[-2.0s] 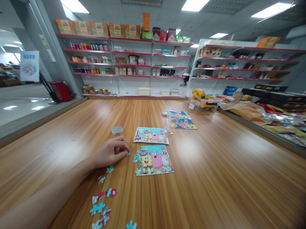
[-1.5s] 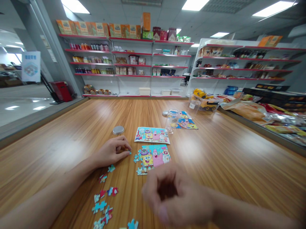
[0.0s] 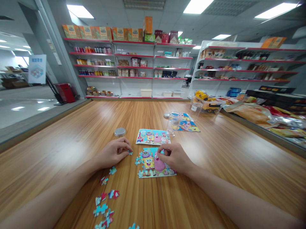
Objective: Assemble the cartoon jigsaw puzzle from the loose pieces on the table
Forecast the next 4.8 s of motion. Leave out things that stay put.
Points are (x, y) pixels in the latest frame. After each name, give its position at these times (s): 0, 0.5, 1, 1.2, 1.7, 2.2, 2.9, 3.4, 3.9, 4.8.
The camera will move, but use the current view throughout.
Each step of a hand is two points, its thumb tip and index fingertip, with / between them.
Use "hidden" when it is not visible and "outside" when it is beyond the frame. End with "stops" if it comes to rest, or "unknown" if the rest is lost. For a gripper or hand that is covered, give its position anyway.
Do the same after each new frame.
light blue puzzle piece: (131, 153) (132, 153) (136, 155) (137, 156) (137, 157) (138, 157) (138, 156) (137, 156) stops
left hand: (130, 152)/(133, 154) (132, 154)/(135, 152) (136, 157)/(137, 155) (135, 155)/(139, 153) (128, 155)/(137, 160) (132, 155)/(138, 157) (133, 156)/(138, 156) (134, 157)/(139, 154) (135, 156)/(135, 158) (135, 154)/(138, 151)
right hand: (160, 155)/(159, 156) (159, 159)/(156, 161) (159, 161)/(155, 163) (158, 161)/(155, 162) (158, 160)/(155, 162) (158, 160)/(155, 162) (157, 160)/(155, 162) (158, 160)/(156, 162) (156, 163)/(149, 160) (155, 163)/(147, 160)

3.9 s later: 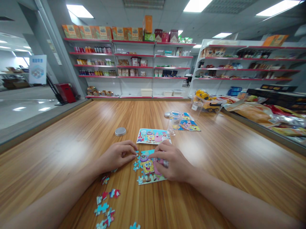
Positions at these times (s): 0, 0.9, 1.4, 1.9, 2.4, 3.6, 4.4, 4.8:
light blue puzzle piece: (137, 153) (138, 153) (138, 155) (138, 155) (137, 153) (135, 152) (134, 161) (134, 161)
left hand: (135, 156)/(136, 158) (136, 154)/(138, 151) (130, 154)/(140, 154) (129, 154)/(141, 152) (128, 153)/(139, 158) (132, 152)/(135, 151) (132, 160)/(133, 158) (132, 160)/(134, 158)

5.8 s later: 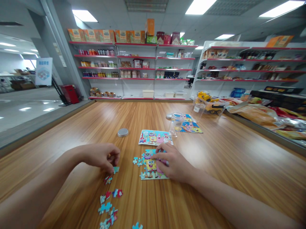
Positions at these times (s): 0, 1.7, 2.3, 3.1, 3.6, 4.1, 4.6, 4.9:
light blue puzzle piece: (136, 160) (136, 160) (136, 160) (130, 157) (132, 157) (132, 157) (132, 157) (134, 155)
turquoise puzzle piece: (116, 169) hidden (133, 153) (137, 152) (137, 152) (135, 150) (133, 147) (133, 146)
left hand: (114, 173)/(116, 166) (126, 195)/(127, 201) (134, 151)/(132, 153) (135, 150)/(136, 151) (133, 153)/(135, 152) (132, 150)/(138, 149) (134, 153)/(134, 154) (135, 152)/(135, 153)

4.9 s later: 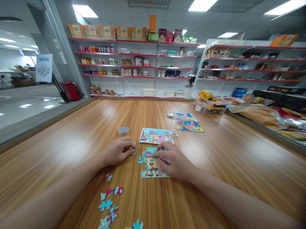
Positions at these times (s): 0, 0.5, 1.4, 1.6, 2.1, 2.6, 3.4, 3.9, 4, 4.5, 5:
light blue puzzle piece: (134, 153) (129, 171) stops
red and blue patterned puzzle piece: (113, 212) (113, 212) (131, 189) (129, 186) (126, 181) (122, 175) stops
pale blue and white puzzle piece: (105, 222) (105, 222) (127, 200) (124, 190) (125, 190) (141, 159) (142, 154) stops
left hand: (135, 150)/(135, 151) (100, 199)/(100, 187) (130, 194)/(116, 183) (130, 181)/(118, 176) (120, 196)/(123, 183) (138, 160)/(140, 161) (140, 155)/(142, 154) (131, 155)/(143, 157) (131, 155)/(143, 157) (139, 162)/(141, 159) (140, 160)/(140, 159)

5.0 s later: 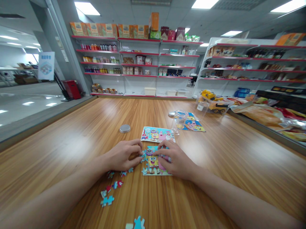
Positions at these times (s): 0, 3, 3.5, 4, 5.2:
light blue puzzle piece: (131, 170) (131, 170) (131, 170) (131, 170) (135, 149)
left hand: (141, 158)/(141, 158) (137, 153)/(144, 155) unknown

